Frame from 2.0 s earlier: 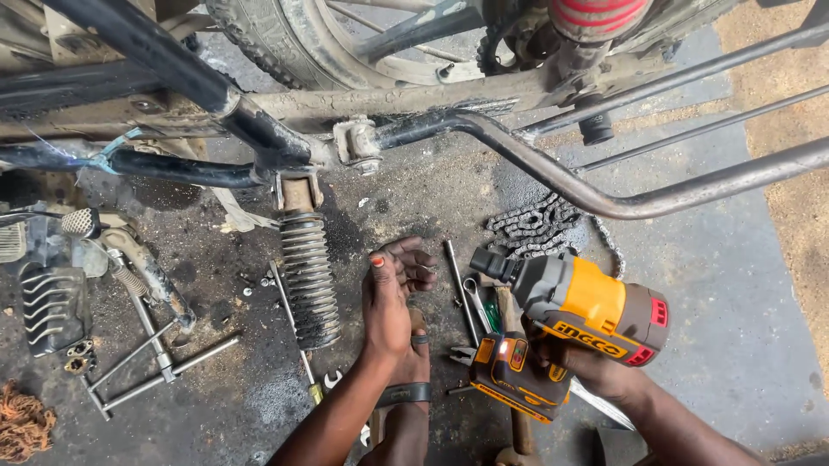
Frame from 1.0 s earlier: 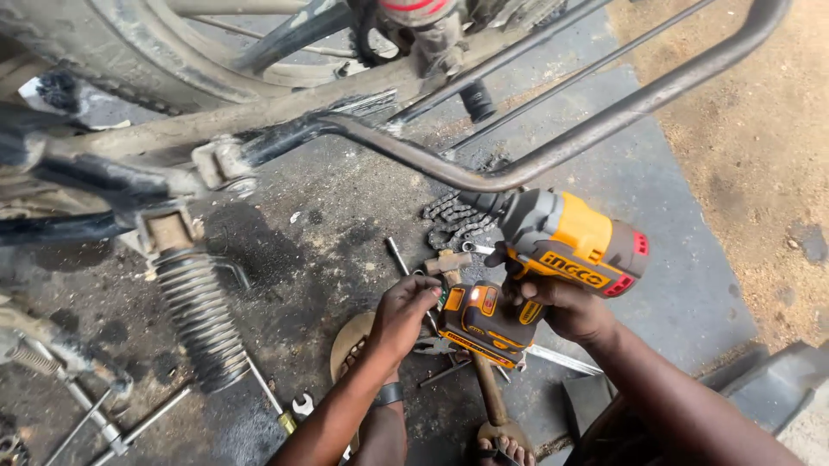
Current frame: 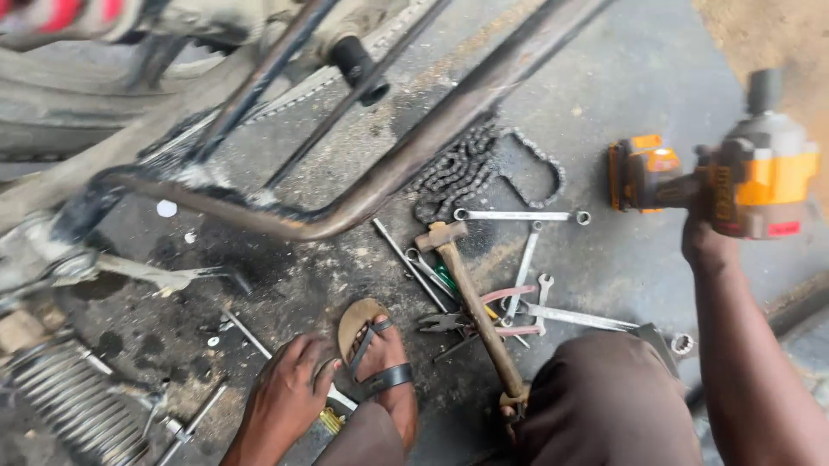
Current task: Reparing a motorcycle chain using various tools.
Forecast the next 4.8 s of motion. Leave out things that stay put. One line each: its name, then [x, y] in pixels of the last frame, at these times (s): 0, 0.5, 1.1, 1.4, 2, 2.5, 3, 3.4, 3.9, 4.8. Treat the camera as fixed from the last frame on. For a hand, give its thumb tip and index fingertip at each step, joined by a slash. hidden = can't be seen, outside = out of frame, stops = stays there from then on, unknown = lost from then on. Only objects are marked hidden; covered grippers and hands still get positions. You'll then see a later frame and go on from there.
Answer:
orange cordless impact wrench: [732, 181] [736, 203] stops
pink-handled pliers: [475, 317] [475, 317] [475, 317] [475, 317] [475, 317] [501, 327] [506, 210] [487, 177] [502, 182] [499, 197]
wooden-handled hammer: [474, 308] [474, 308] [474, 308] [474, 308] [474, 308] [442, 320] [443, 336] stops
black impact socket: [359, 70] [359, 70] [359, 70] [324, 62] [354, 77] stops
left hand: [334, 368]/[327, 342] [346, 365]/[340, 344] [380, 346]/[377, 325] [393, 363]/[391, 358] [400, 313]/[394, 301] [439, 314]/[462, 298] [442, 284]/[448, 237] [431, 224]/[448, 232] [443, 228]/[469, 234] [470, 220]/[497, 219]
right hand: [698, 184]/[711, 158] [630, 283]/[658, 249] [398, 99]/[404, 124] [352, 89]/[346, 89] [482, 258]/[482, 255] [518, 343]/[511, 329] [534, 317]/[496, 252] [526, 279]/[497, 241] [516, 271]/[488, 222] [500, 301]/[487, 262]

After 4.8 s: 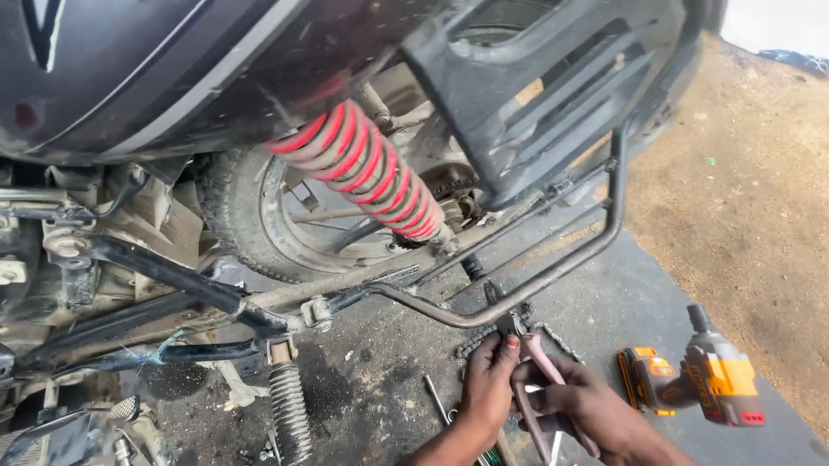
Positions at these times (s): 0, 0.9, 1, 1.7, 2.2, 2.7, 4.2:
pink-handled pliers: [523, 347] [489, 318] [487, 321] [487, 321] [482, 325] [490, 387] [363, 386]
wooden-handled hammer: [503, 447] [503, 447] [503, 447] [503, 447] [503, 447] [503, 447] [529, 339]
left hand: [518, 341]/[531, 345] [510, 321]/[533, 322] [514, 318]/[546, 314] [529, 329]/[541, 325] [528, 344]/[539, 348] [505, 401]/[509, 399] [421, 410]/[410, 396]
right hand: [533, 401]/[523, 378] [544, 370]/[503, 359] [544, 369]/[505, 361] [546, 375]/[509, 363] [541, 394]/[508, 371] [503, 442]/[498, 421] [548, 302]/[537, 313]

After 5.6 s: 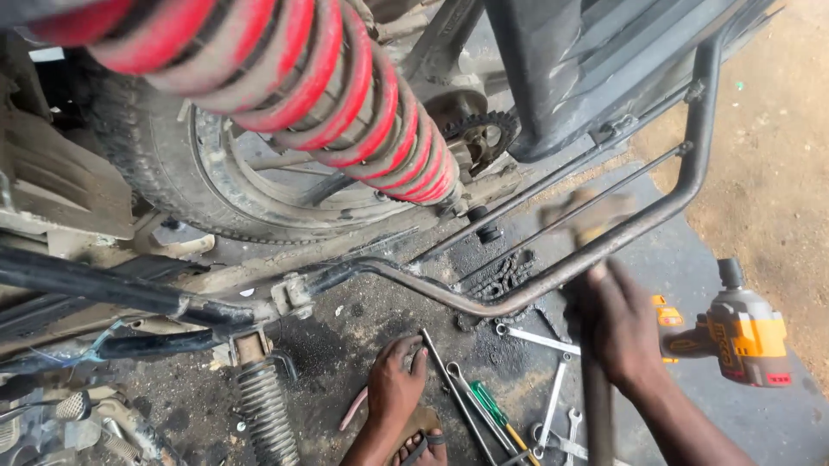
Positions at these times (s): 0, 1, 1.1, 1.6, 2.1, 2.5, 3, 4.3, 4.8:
wooden-handled hammer: [595, 324] [499, 356] [505, 349] [535, 325] [609, 328] [554, 327] [572, 323] [569, 316] [559, 319]
left hand: [421, 355]/[415, 341] [422, 387]/[415, 369] [423, 381]/[417, 368] [423, 367]/[419, 355] [431, 351]/[428, 338] [429, 354]/[426, 342] [428, 361]/[425, 351] [420, 376]/[417, 367] [422, 376]/[419, 366]
right hand: [579, 275]/[565, 265] [476, 375]/[463, 330] [484, 367]/[468, 324] [522, 326]/[531, 289] [586, 268]/[570, 263] [539, 321]/[548, 285] [554, 293]/[552, 267] [586, 284]/[582, 271] [575, 291]/[568, 280]

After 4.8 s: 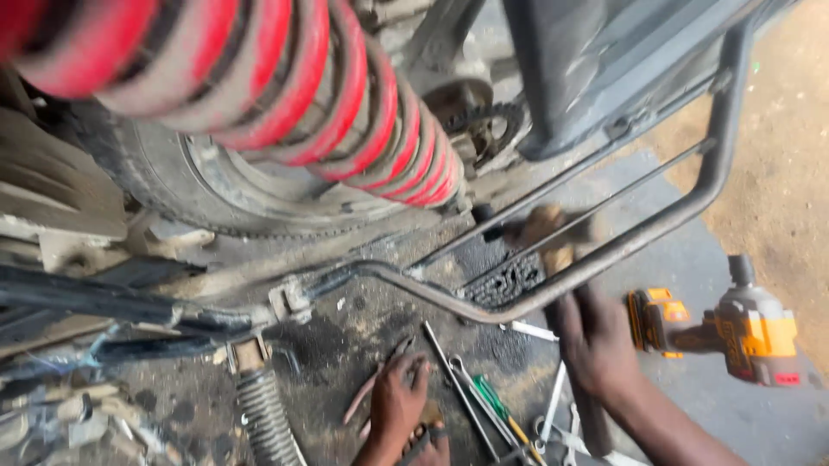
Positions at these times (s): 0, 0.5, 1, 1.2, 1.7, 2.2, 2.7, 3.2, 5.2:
pink-handled pliers: [378, 377] [378, 377] [378, 377] [378, 377] [378, 377] [378, 377] [378, 377] hidden [403, 376]
wooden-handled hammer: [570, 324] [530, 358] [569, 328] [573, 326] [537, 361] [574, 344] [581, 316] [579, 353] [572, 409]
black impact socket: [487, 221] [487, 221] [487, 221] [487, 221] [487, 221] [487, 221] [487, 221] [514, 230] [501, 234]
left hand: [425, 371]/[422, 361] [429, 374]/[427, 364] [416, 375]/[412, 364] [413, 371]/[409, 360] [421, 365]/[418, 355] [414, 375]/[411, 363] [424, 352]/[422, 342] [503, 203]/[508, 215] [412, 399]/[407, 380]
right hand: [586, 292]/[578, 280] [531, 302]/[525, 314] [563, 290]/[541, 298] [587, 285]/[565, 293] [512, 367]/[498, 326] [562, 309]/[558, 288] [590, 279]/[574, 276] [566, 315]/[555, 310] [583, 417]/[569, 358]

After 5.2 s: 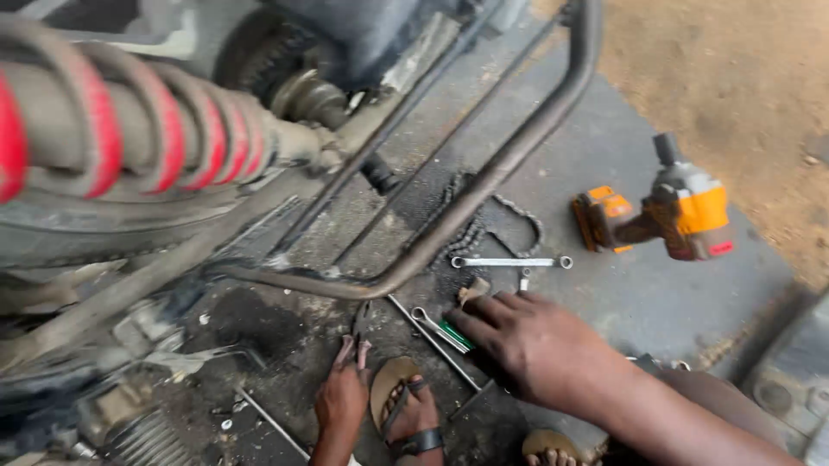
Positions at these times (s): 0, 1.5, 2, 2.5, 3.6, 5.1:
pink-handled pliers: [355, 343] [401, 277] [371, 287] [402, 279] [427, 293] [501, 321]
wooden-handled hammer: [499, 330] [474, 328] stops
black impact socket: [378, 173] [378, 173] [361, 167] [364, 180] hidden hidden
left hand: [369, 362]/[360, 346] [383, 326]/[386, 329] [426, 233]/[434, 255] [441, 247]/[455, 256] [366, 249]/[393, 254] [443, 289]/[437, 296]
right hand: [490, 347]/[462, 292] [445, 314]/[428, 283] [436, 295]/[423, 280] [452, 301]/[427, 272] [463, 312]/[460, 306] [560, 354]/[547, 345]

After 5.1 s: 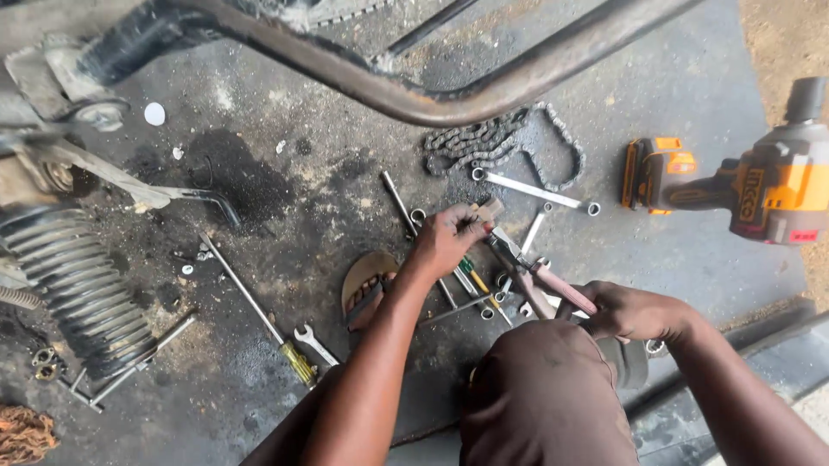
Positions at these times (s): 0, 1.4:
pink-handled pliers: [534, 274] [516, 259]
left hand: [484, 219]/[474, 225] [464, 180]/[464, 184]
right hand: [579, 330]/[566, 318] [566, 295]/[551, 294]

